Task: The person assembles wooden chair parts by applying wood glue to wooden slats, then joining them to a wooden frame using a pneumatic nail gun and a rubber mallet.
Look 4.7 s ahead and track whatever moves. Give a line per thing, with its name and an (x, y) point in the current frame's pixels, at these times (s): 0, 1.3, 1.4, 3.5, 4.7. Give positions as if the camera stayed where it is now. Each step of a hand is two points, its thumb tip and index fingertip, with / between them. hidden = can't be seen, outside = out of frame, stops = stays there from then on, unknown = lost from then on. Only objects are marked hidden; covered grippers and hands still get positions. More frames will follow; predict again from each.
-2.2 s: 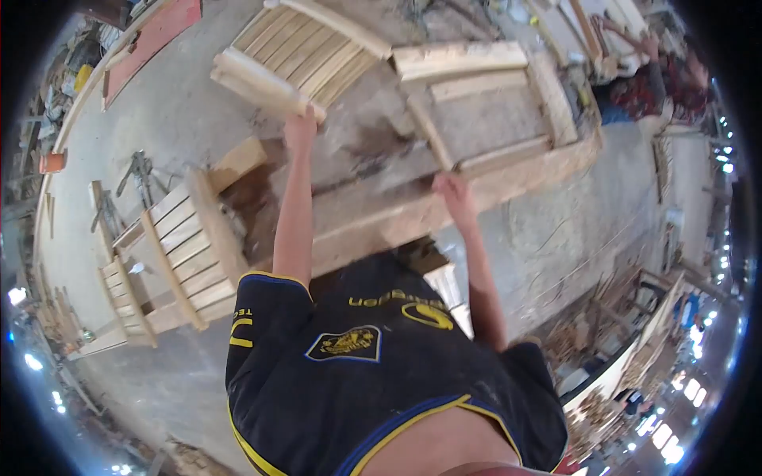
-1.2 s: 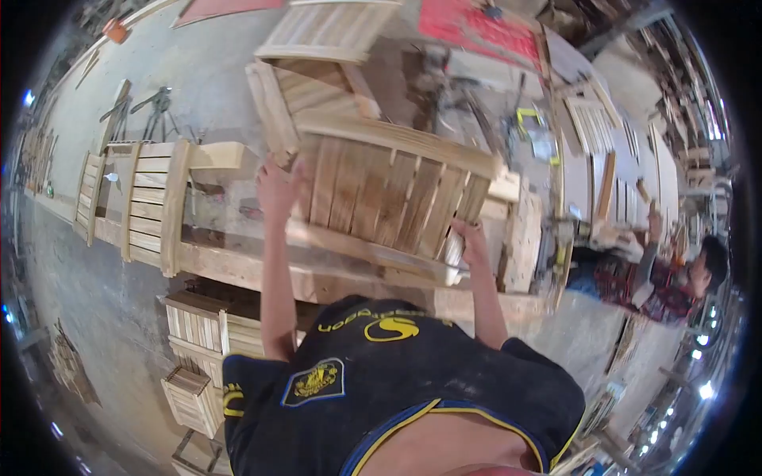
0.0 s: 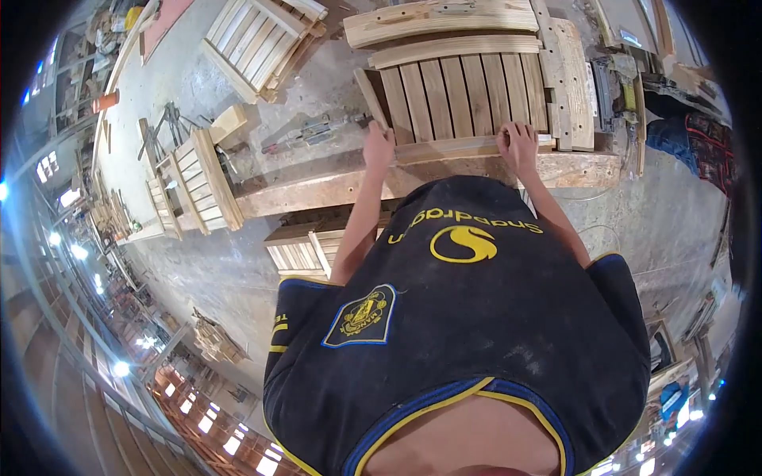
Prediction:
metal toggle clamp with red handle: (304, 133) (315, 134) (309, 136) hidden (335, 119)
short wooden jig bar: (370, 100) (383, 111) stops
left hand: (392, 131)/(379, 129) (257, 144)/(270, 142) (252, 155)/(263, 146) outside (345, 103)/(343, 110)
right hand: (504, 133)/(505, 129) (501, 133)/(505, 128) (503, 135)/(507, 130) outside (620, 90)/(626, 83)

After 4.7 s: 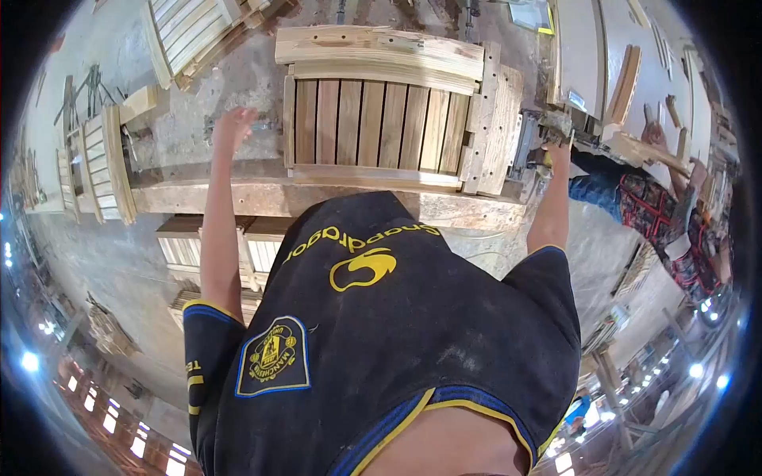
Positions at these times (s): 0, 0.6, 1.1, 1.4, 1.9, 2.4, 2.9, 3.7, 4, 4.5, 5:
yellow and grey pneumatic nail gun: (545, 137) (517, 125) (482, 122) (477, 124) (438, 109) (362, 90) (311, 87) (305, 199) (315, 197) (357, 199) (418, 199)
metal toggle clamp with red handle: (238, 126) (248, 124) (248, 126) (250, 125) (243, 127) (224, 135) (213, 138) hidden hidden hidden (230, 133)
left hand: (253, 109)/(250, 116) (248, 107)/(246, 114) (238, 106)/(239, 109) (238, 106)/(237, 109) (240, 105)/(238, 107) (237, 103)/(238, 106) (235, 99)/(233, 105) stops
right hand: (545, 144)/(555, 139) (524, 118)/(522, 122) (484, 111)/(483, 119) (477, 109)/(475, 118) (434, 100)/(434, 110) (359, 86)/(367, 93) (310, 83)/(319, 85) (332, 212)/(319, 185) (341, 215)/(334, 189) (384, 220)/(377, 192) (437, 225)/(437, 195)

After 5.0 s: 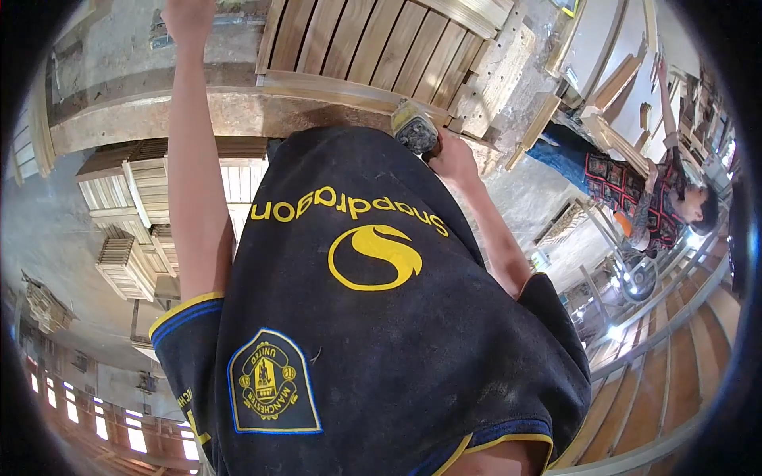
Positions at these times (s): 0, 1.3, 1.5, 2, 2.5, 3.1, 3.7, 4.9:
slatted wooden chair panel: (369, 42) (369, 42) (369, 42) (369, 42) (369, 42) (369, 42) (369, 42) (164, 55)
yellow and grey pneumatic nail gun: (417, 129) (525, 122) (533, 112) (533, 112) (533, 112) (533, 112) (533, 112) hidden
metal toggle clamp with red handle: (190, 26) hidden hidden (162, 31) stops
short wooden jig bar: (270, 36) (270, 36) (270, 36) (270, 36) (288, 13) (273, 7) (248, 6) hidden
right hand: (432, 160)/(435, 128) (534, 120)/(534, 123) (536, 71)/(533, 66) outside outside outside unknown

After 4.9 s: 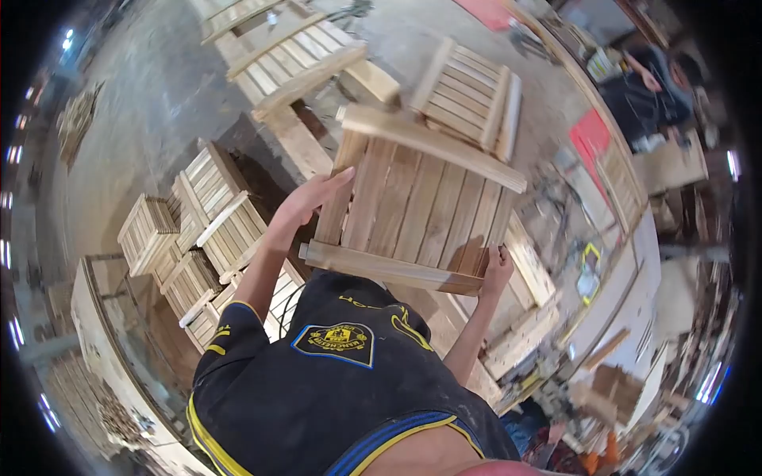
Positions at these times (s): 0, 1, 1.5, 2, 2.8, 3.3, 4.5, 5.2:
slatted wooden chair panel: (417, 202) (308, 80) (299, 77) (287, 62) (295, 62) stops
left hand: (359, 177)/(353, 189) (245, 89)/(239, 107) (264, 118)/(254, 112) (254, 46)/(266, 48) outside/(368, 9) (365, 14)/(418, 55) (381, 68)/(398, 85) (349, 97)/(344, 105)
right hand: (494, 243)/(490, 247) (349, 28)/(356, 27) (372, 50)/(368, 46) (329, 20)/(330, 17) (321, 5)/outside (348, 14)/outside (366, 60)/(376, 50) (463, 123)/(461, 144)

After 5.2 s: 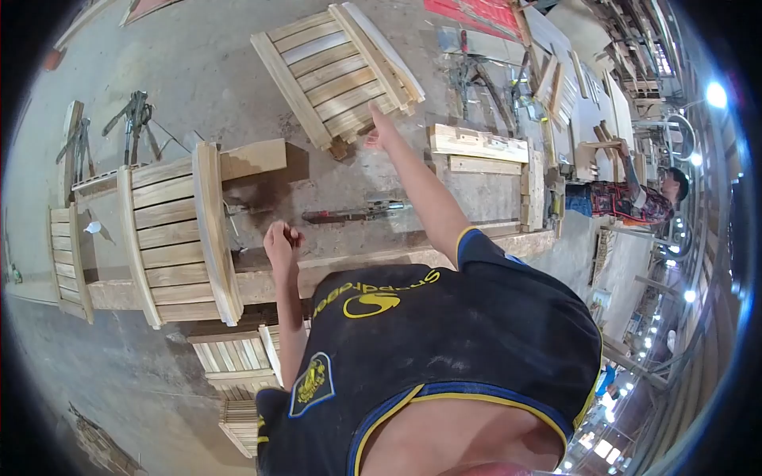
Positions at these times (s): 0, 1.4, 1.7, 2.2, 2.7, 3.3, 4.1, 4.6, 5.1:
slatted wooden chair panel with one pale slat: (331, 74) (468, 190) (476, 193) (483, 198) (472, 197) stops
metal toggle clamp with red handle: (360, 212) (360, 212) (360, 212) (360, 212) (360, 212) (359, 205) (389, 201) stops
metal toggle clamp with red handle: hidden hidden hidden hidden hidden (460, 78) (460, 78) (437, 79) (482, 81)
left hand: (280, 220)/(289, 231) (450, 184)/(440, 183) (462, 189)/(445, 188) (438, 216)/(427, 200) (434, 204)/(425, 193) (300, 209)/(311, 196) (457, 171)/(447, 169) (461, 38)/(457, 24) (489, 71)/(489, 78)
right hand: (365, 107)/(373, 121) (519, 184)/(518, 179) (516, 204)/(519, 199) (504, 224)/(505, 221) (499, 223)/(500, 223) (502, 224)/(505, 223) (509, 205)/(509, 206) (541, 60)/(532, 60) (531, 68)/(529, 74)

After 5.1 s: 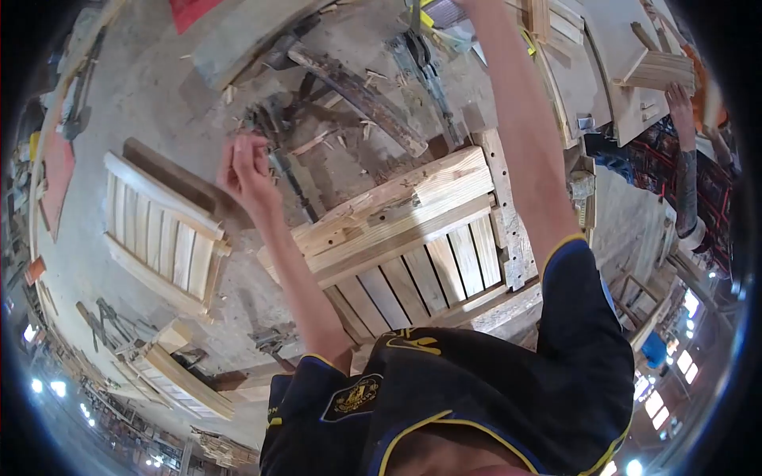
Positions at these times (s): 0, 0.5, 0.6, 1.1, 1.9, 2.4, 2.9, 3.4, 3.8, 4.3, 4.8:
yellow and grey pneumatic nail gun: (581, 196) (581, 196) (581, 196) (567, 200) (517, 265) (506, 263) (466, 284) (395, 310) (351, 321) (391, 340) (392, 367)
metal toggle clamp with red handle: (272, 342) (272, 343) (272, 343) (272, 344) (284, 330) (288, 331) (282, 336) (277, 340) (275, 342) (277, 349) hidden
metal toggle clamp with red handle: (268, 137) (292, 127) (293, 148) hidden hidden hidden hidden hidden hidden hidden hidden
metal toggle clamp with dark red-tipped handle: (419, 59) (441, 71) (441, 71) hidden hidden hidden hidden hidden hidden hidden hidden
left hand: (238, 138)/(259, 138) (280, 169)/(289, 171) (306, 222)/(300, 210) (297, 350)/(294, 346) (274, 343)/(273, 337) (272, 345)/(272, 337) (285, 338)/(283, 330) (279, 342)/(275, 332) (276, 345)/(272, 334) (274, 350)/(273, 344) (274, 358)/(277, 352)
right hand: outside (437, 126)/(447, 108) (500, 147)/(517, 130) (572, 195)/(575, 188) (512, 263)/(513, 264) (494, 267)/(498, 267) (451, 292)/(457, 289) (384, 319)/(396, 318) (342, 332)/(354, 327) (401, 360)/(405, 349) (415, 376)/(396, 366)

